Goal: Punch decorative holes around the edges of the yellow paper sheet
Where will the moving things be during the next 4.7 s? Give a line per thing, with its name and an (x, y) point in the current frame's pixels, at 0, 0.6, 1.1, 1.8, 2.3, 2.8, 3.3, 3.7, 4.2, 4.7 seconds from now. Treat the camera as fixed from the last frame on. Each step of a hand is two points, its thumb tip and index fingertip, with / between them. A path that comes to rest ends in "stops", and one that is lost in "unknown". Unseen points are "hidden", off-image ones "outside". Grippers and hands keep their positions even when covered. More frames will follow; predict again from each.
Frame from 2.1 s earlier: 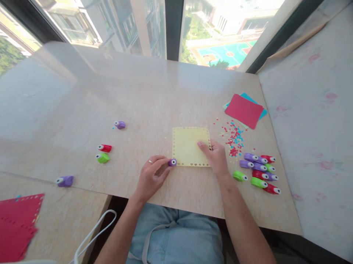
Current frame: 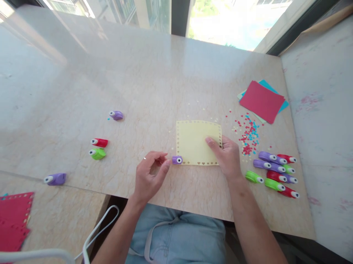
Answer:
purple craft punch: (177, 160) (177, 162) (177, 163) (176, 162) (175, 164) (169, 159) (157, 155) (148, 157) stops
left hand: (168, 162)/(167, 158) (180, 160)/(168, 170) (182, 161)/(169, 168) (181, 161)/(166, 161) (181, 164)/(166, 161) (176, 163)/(165, 156) (162, 158)/(159, 158) (151, 156)/(152, 156) (154, 155)/(153, 156) (156, 155)/(155, 156)
right hand: (207, 139)/(206, 139) (206, 140)/(203, 139) (206, 140)/(203, 140) (206, 139)/(203, 138) (207, 141)/(203, 140) (209, 140)/(206, 140) (212, 140)/(208, 138) (212, 142)/(208, 137) (211, 142)/(208, 138) (227, 140)/(215, 142)

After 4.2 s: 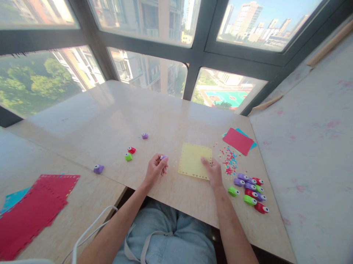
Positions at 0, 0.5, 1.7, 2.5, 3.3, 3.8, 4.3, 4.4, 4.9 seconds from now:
yellow paper sheet: (195, 161) (198, 158) (187, 162) (226, 163) (285, 213) (243, 210) (247, 221) (249, 224) (258, 235)
purple craft punch: (163, 158) (164, 158) (155, 154) (158, 157) (169, 167) (168, 171) (191, 176) (197, 178) (234, 200)
left hand: (167, 158)/(165, 161) (168, 158)/(166, 161) (159, 151)/(159, 156) (162, 154)/(162, 159) (174, 170)/(172, 164) (173, 174)/(172, 171) (193, 179)/(192, 175) (200, 182)/(198, 177) (237, 207)/(235, 199)
right hand: (202, 158)/(201, 158) (211, 156)/(206, 160) (194, 163)/(191, 161) (237, 161)/(238, 167) (289, 221)/(295, 218) (251, 218)/(251, 213) (256, 228)/(254, 219) (258, 232)/(256, 223) (262, 236)/(258, 228)

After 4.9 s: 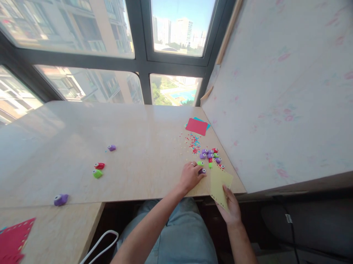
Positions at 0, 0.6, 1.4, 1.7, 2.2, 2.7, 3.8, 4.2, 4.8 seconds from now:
yellow paper sheet: (221, 186) (192, 190) (109, 175) (104, 179) (107, 186) (116, 187) (26, 209) outside (1, 257)
left hand: (205, 175)/(203, 169) (175, 190)/(180, 186) (131, 190)/(132, 191) (126, 194)/(127, 195) (122, 201)/(122, 204) (129, 199)/(131, 200) (72, 218)/(73, 227) (67, 226)/(67, 228) (84, 220)/(84, 216)
right hand: (222, 185)/(220, 182) (203, 186)/(202, 179) (181, 183)/(181, 180) stops

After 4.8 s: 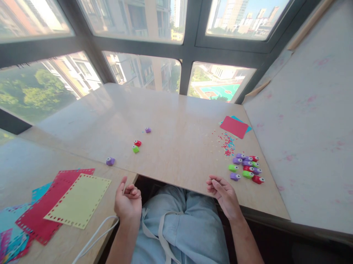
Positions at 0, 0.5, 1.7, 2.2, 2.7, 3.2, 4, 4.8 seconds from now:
red paper sheet: (234, 127) (234, 127) (234, 127) (234, 127) (234, 127) (235, 126) (235, 121) (203, 145)
left hand: (126, 182)/(126, 178) (179, 153)/(179, 152) (220, 126)/(221, 127) (222, 127)/(220, 127) (222, 128)/(219, 128) (223, 126)/(222, 127) (224, 122)/(222, 125) (193, 148)/(189, 155)
right hand: (214, 181)/(211, 177) (218, 180)/(213, 176) (223, 181)/(212, 177) (218, 184)/(208, 180) unknown

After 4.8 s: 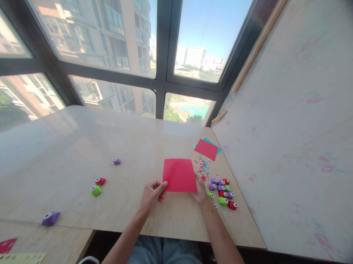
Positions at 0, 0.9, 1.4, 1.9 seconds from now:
red paper sheet: (179, 175) (169, 191) stops
left hand: (168, 182)/(164, 190) (115, 197)/(116, 196) (117, 179)/(97, 172) (127, 166)/(122, 158)
right hand: (190, 171)/(182, 172) (177, 185)/(177, 187) stops

